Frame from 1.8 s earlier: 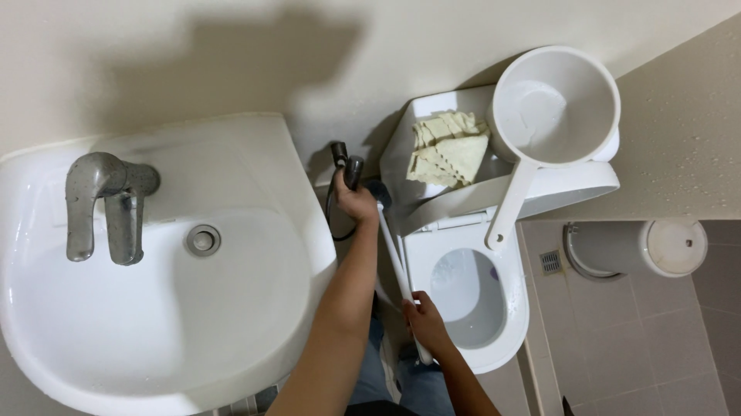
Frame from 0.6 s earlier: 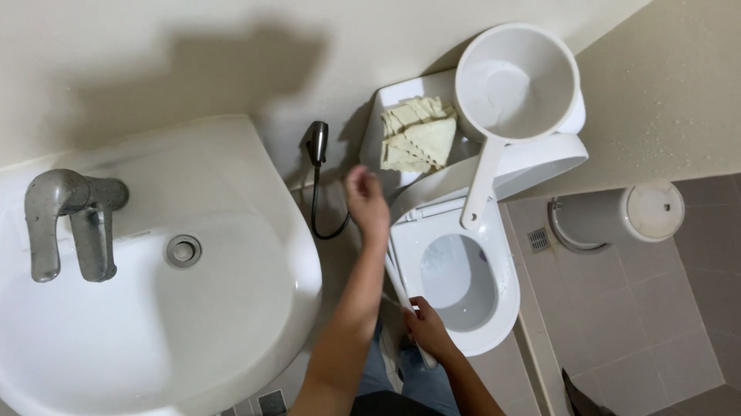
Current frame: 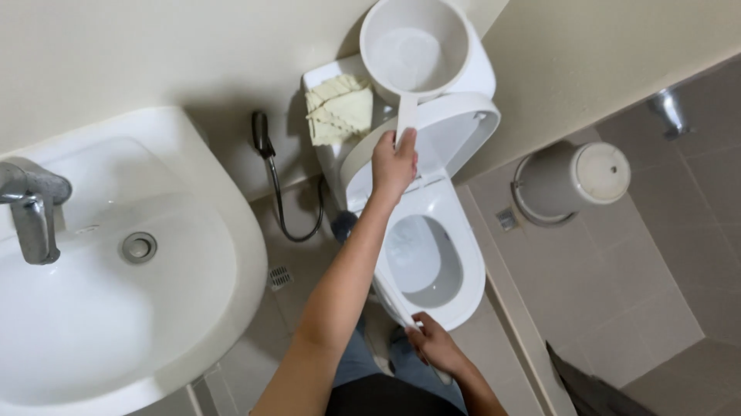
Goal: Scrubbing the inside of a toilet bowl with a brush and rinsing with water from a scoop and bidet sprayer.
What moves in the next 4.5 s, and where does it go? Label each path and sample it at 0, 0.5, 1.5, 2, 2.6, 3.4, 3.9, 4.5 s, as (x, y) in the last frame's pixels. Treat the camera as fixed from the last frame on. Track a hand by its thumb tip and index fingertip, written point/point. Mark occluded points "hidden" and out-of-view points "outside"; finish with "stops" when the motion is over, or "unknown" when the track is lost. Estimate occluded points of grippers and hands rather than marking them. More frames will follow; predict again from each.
white plastic water scoop: (413, 58) (439, 101) (382, 226) (402, 200) (379, 221) (361, 232) stops
white toilet brush with dark head: (394, 300) (438, 306) (445, 285) (454, 271) (439, 254) stops
left hand: (412, 133)/(412, 144) (431, 226)/(424, 219) (392, 272)/(379, 270) (413, 247)/(400, 243) (382, 264)/(377, 270) (368, 283)/(361, 282) (357, 292)/(347, 284) (349, 297)/(352, 262)
right hand: (411, 330)/(407, 326) (455, 340)/(449, 335) (461, 334)/(462, 316) (461, 315)/(462, 299) (457, 300)/(459, 282) (450, 305)/(449, 284) stops

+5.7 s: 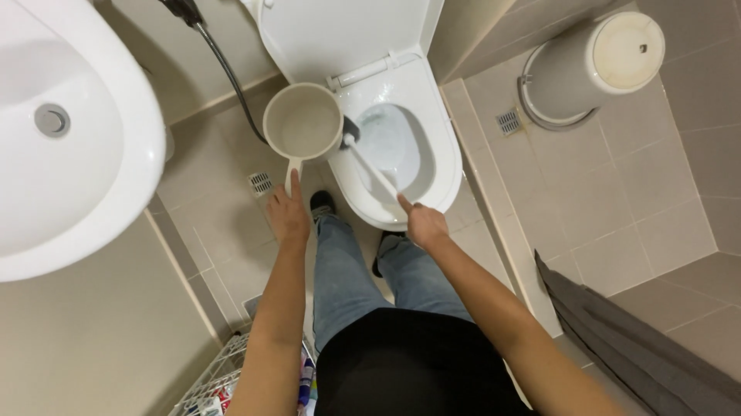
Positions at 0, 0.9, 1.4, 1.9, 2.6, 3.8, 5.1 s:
white plastic water scoop: (302, 128) (326, 143) (343, 153) (353, 160) (383, 169) (389, 150) (355, 139)
white toilet brush with dark head: (377, 174) (406, 243) (414, 261) (431, 264) (436, 239) (429, 223) (421, 182)
left hand: (292, 211)/(292, 172) (308, 207)/(315, 177) (320, 208)/(323, 184) (326, 214)/(328, 189) (353, 218)/(344, 200) (370, 180)/(368, 163) (339, 191)/(329, 174)
right hand: (414, 220)/(401, 197) (426, 311)/(425, 282) (424, 327)/(426, 301) (434, 328)/(439, 305) (433, 298)/(441, 274) (423, 276)/(430, 257) (425, 232)/(428, 211)

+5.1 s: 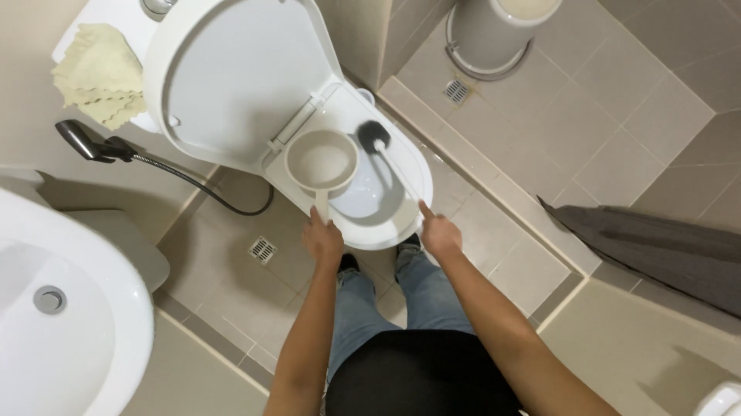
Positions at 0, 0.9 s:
white plastic water scoop: (322, 166) (310, 184)
white toilet brush with dark head: (399, 178) (376, 138)
left hand: (329, 220)/(314, 208) (322, 246)/(306, 229)
right hand: (424, 222)/(419, 202) (404, 180)/(401, 162)

